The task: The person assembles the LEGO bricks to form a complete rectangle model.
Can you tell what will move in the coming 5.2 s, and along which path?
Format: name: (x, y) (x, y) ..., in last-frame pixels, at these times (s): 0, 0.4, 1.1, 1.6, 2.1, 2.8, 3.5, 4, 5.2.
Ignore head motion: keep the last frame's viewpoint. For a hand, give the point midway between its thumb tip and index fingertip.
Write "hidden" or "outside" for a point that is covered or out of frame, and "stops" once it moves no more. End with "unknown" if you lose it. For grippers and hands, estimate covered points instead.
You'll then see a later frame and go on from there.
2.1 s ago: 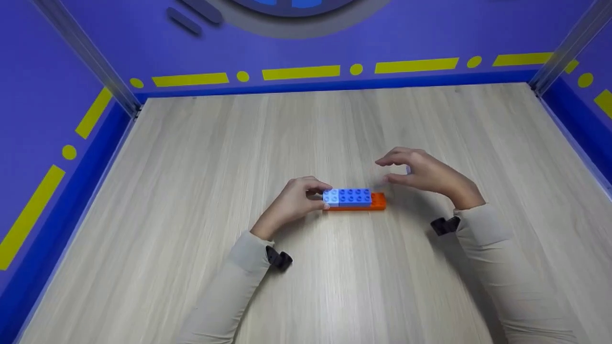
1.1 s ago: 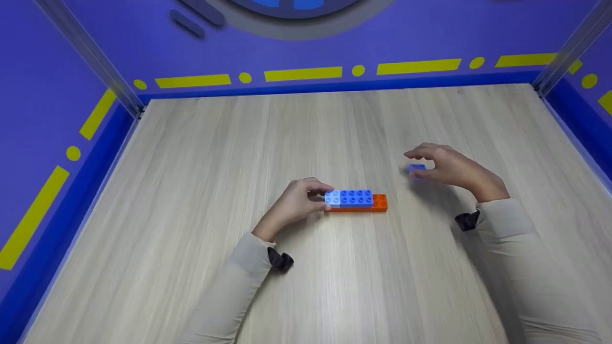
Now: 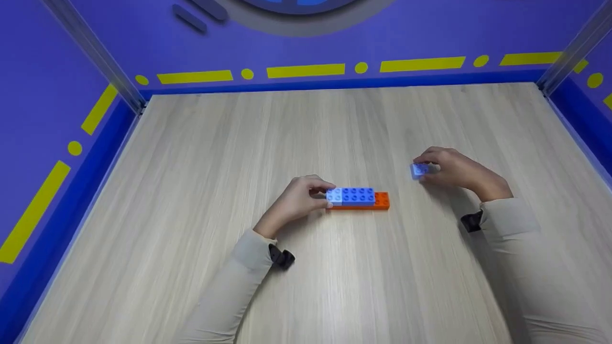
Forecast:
small light blue square brick: (419, 170) (417, 171) (414, 173) (410, 175) (405, 178) (397, 179) (389, 184) (385, 188) (382, 195)
right hand: (421, 175) (420, 175) (416, 178) (412, 179) (407, 181) (399, 184) (392, 189) (387, 193) (384, 199)

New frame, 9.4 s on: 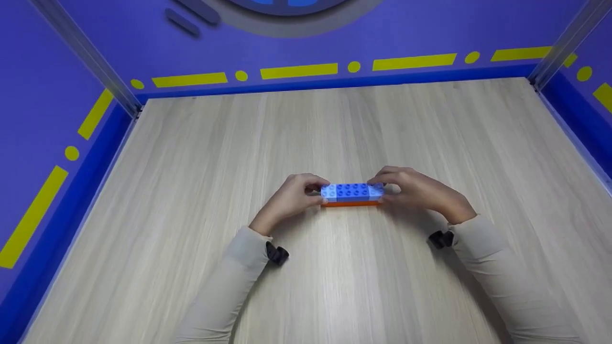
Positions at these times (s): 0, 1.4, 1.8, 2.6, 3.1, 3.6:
small light blue square brick: (376, 191) (371, 167) (371, 165) (370, 163) (370, 160) (369, 158)
orange and blue brick assembly: (352, 195) (349, 173) (349, 171) (348, 169) (348, 166) (347, 164)
left hand: (331, 196) (327, 170) stops
right hand: (377, 196) (375, 169) (376, 166) (374, 164) stops

